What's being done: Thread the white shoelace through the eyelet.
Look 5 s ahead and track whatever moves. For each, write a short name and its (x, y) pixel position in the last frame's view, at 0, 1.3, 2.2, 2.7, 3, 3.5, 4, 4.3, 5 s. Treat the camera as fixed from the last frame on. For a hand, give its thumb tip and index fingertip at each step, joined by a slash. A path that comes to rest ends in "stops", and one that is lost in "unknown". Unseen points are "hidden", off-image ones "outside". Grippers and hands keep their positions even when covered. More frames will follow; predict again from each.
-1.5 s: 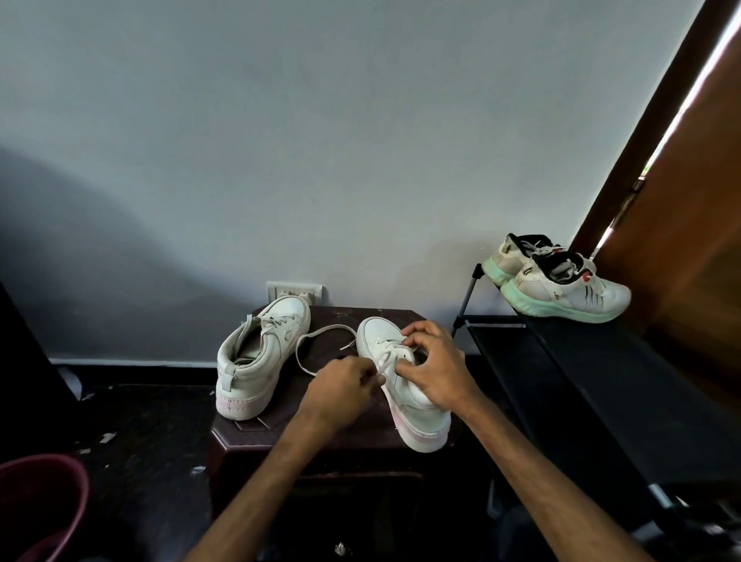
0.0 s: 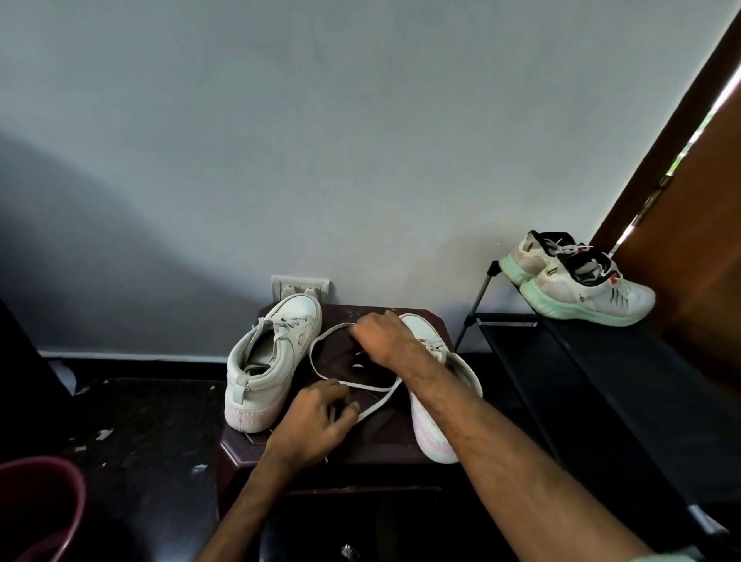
white sneaker with pink heel: (438, 388) (442, 390) (447, 394) (441, 398) (409, 390) (424, 391) (425, 389) (426, 391) (420, 392)
white shoelace: (359, 386) (398, 391) (355, 402) (352, 392) (437, 354) (445, 378) (441, 370) (445, 376) (433, 361)
left hand: (357, 402)/(340, 417) (424, 303)/(428, 313) (449, 341)/(436, 345) (440, 342)/(439, 340) (429, 345)/(432, 351) (443, 376)/(426, 355) (448, 377)/(427, 353) (450, 376)/(429, 352) (447, 372)/(422, 335)
right hand: (369, 339)/(358, 333) (446, 357)/(446, 340) (471, 348)/(453, 347) (462, 351)/(450, 354) (433, 362)/(437, 366) (467, 408)/(462, 406) (448, 376)/(452, 379) (447, 382)/(458, 378) (431, 359)/(440, 361)

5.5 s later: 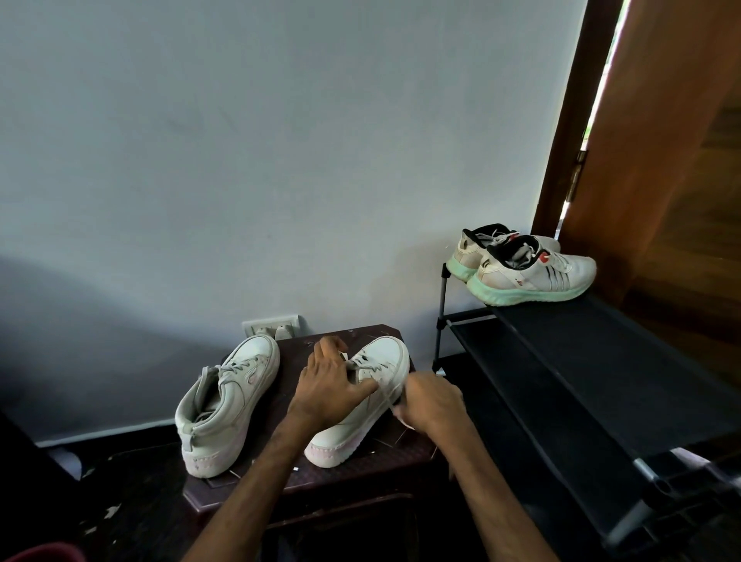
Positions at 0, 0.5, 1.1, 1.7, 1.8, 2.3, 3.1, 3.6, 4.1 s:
white shoelace: (382, 388) (388, 384) (380, 379) (365, 357) (351, 352) (343, 268) (375, 341) (402, 395) (345, 362)
left hand: (375, 379)/(346, 353) (359, 349)/(337, 348) (336, 365)/(340, 370) (326, 333)/(335, 352) (321, 294)/(326, 311) (272, 81)/(296, 98) (233, 157)/(243, 181) (360, 372)/(342, 376) (341, 368)/(344, 366)
right hand: (393, 400)/(404, 393) (405, 393)/(416, 386) (405, 393)/(415, 391) (372, 326)/(392, 341) (378, 284)/(384, 303) (370, 141)/(335, 122) (376, 89)/(351, 106) (384, 326)/(371, 326) (353, 357)/(356, 359)

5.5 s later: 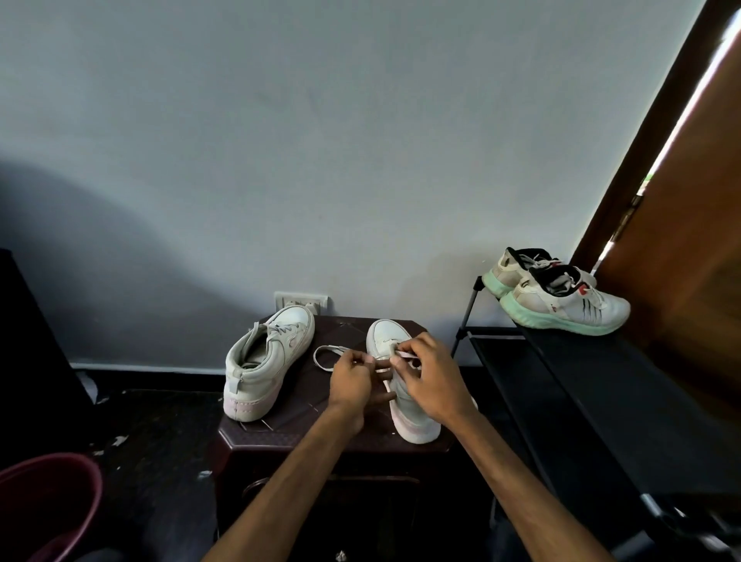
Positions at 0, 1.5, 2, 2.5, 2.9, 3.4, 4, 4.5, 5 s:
white sneaker with pink heel: (401, 382) (391, 371) (393, 369) (395, 368) (390, 350) (390, 350) (430, 377) stops
white shoelace: (347, 355) (357, 340) (356, 352) (364, 369) (343, 370) (350, 360) (387, 358) (338, 386) (341, 387)
left hand: (371, 364)/(375, 364) (329, 324)/(332, 328) (333, 345)/(326, 371) (352, 386)/(335, 405) (332, 372)/(329, 389) (326, 364)/(329, 357) (404, 323)/(408, 328) (424, 332)/(411, 336) (424, 332)/(412, 337)
right hand: (392, 356)/(396, 351) (400, 359)/(399, 346) (401, 363)/(402, 347) (408, 359)/(408, 345) (332, 344)/(332, 338) (347, 292)/(349, 294) (415, 345)/(419, 338) (438, 342)/(436, 342) (439, 344)/(436, 343)

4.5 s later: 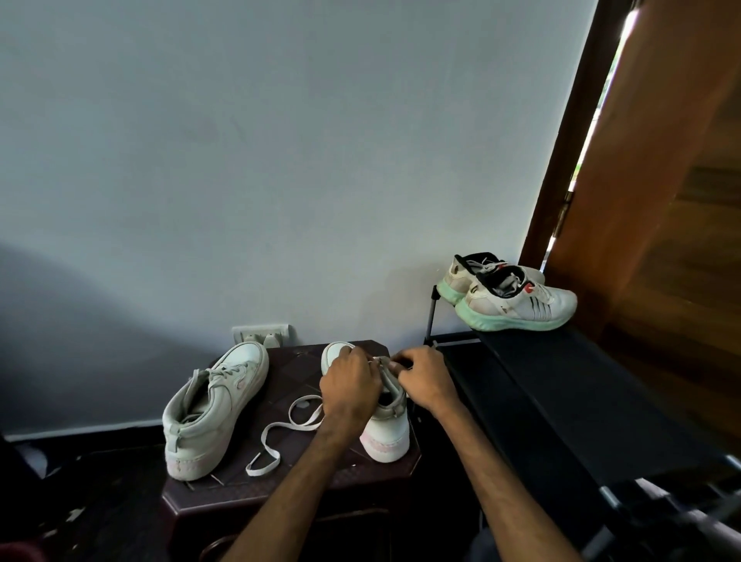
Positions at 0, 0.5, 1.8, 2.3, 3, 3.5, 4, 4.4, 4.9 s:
white sneaker with pink heel: (376, 406) (374, 406) (337, 412) (347, 412) (350, 411) (346, 411) (345, 412) (341, 411) (336, 413)
white shoelace: (289, 425) (293, 425) (359, 374) (380, 388) (376, 392) (382, 406) (369, 398) (350, 376) (345, 380)
left hand: (373, 354)/(362, 360) (374, 354)/(364, 360) (354, 365)/(354, 364) (360, 389)/(350, 378) (359, 387)/(349, 369) (359, 384)/(346, 371) (357, 387)/(339, 362) (356, 382)/(327, 368) (320, 373)/(314, 393)
right hand: (390, 363)/(389, 362) (391, 365)/(390, 363) (358, 378)/(365, 382) (414, 406)/(409, 411) (389, 403)/(397, 387) (406, 420)/(414, 404) (384, 413)/(392, 414) (356, 383)/(367, 385) (370, 382)/(376, 396)

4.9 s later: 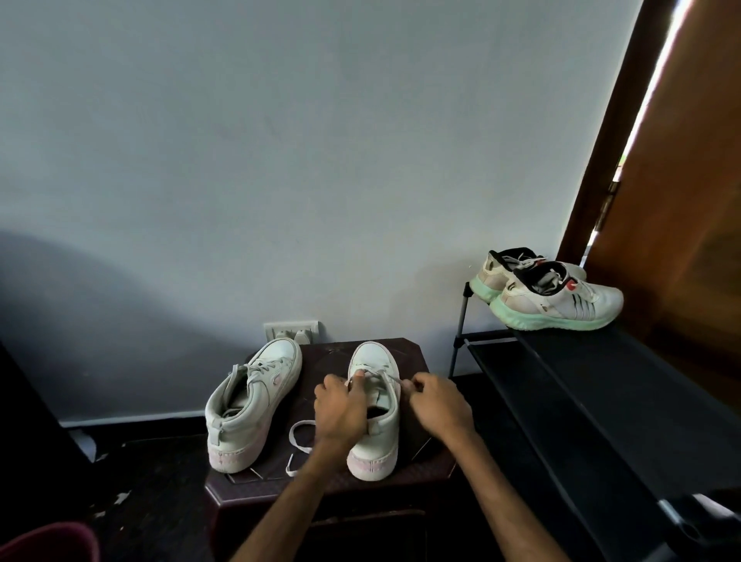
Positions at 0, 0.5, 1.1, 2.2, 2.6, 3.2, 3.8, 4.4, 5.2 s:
white sneaker with pink heel: (374, 410) (359, 462) (359, 462) (359, 462) (359, 462) (359, 462) (363, 454) (358, 476) (350, 477)
white shoelace: (380, 377) (401, 308) (370, 252) (368, 299) (361, 314) (364, 361) (376, 346) (367, 381) (368, 382)
left hand: (355, 369)/(348, 389) (334, 183)/(344, 206) (340, 83)/(336, 20) (369, 236)/(373, 262) (359, 250)/(374, 270) (374, 327)/(381, 329) (382, 399)/(375, 383) (357, 405)/(346, 417) (356, 410)/(358, 415)
right hand: (406, 379)/(412, 393) (432, 196)/(408, 194) (376, 99)/(352, 129) (406, 188)/(403, 204) (367, 231)/(363, 257) (366, 329)/(359, 338) (376, 338)/(377, 354) (363, 405)/(367, 408) (390, 408)/(382, 410)

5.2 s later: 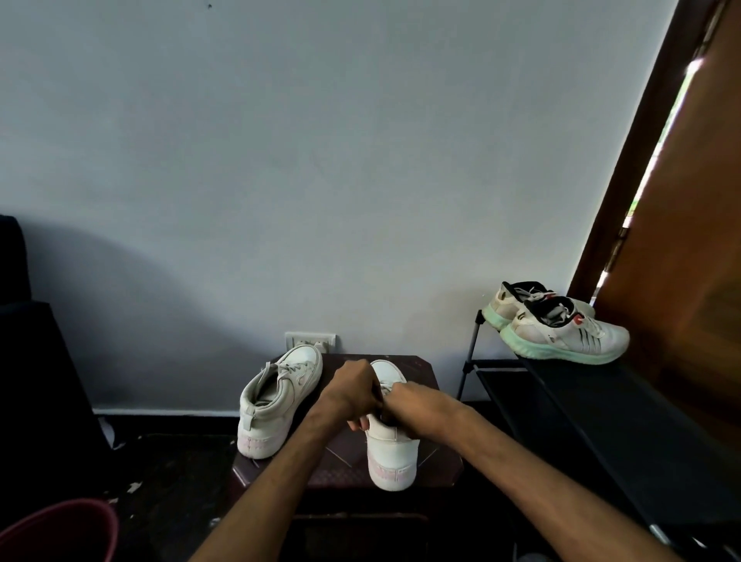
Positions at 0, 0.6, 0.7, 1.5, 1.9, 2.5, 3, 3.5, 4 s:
white sneaker with pink heel: (390, 426) (388, 427) (388, 428) (388, 426) (388, 426) (379, 403) stops
white sneaker with pink heel: (278, 401) (278, 401) (278, 401) (278, 401) (278, 401) (278, 401) (336, 403) (337, 402) (337, 395)
white shoelace: (386, 389) (386, 390) (386, 391) (384, 388) (392, 408) (384, 381) stops
left hand: (373, 414)/(374, 418) (368, 397)/(373, 415) (368, 398)/(374, 415) (368, 404)/(376, 413) (379, 405)/(376, 409) (270, 346)/(276, 376) (321, 352)/(329, 383) (325, 335)/(338, 350) (337, 350)/(334, 347)
right hand: (403, 415)/(396, 416) (400, 416)/(387, 410) (407, 418)/(394, 412) (403, 415)/(399, 414) (395, 415)/(392, 396) (389, 394)/(391, 366) (383, 395)/(390, 366) (382, 337)/(394, 348) (377, 360)/(381, 348)

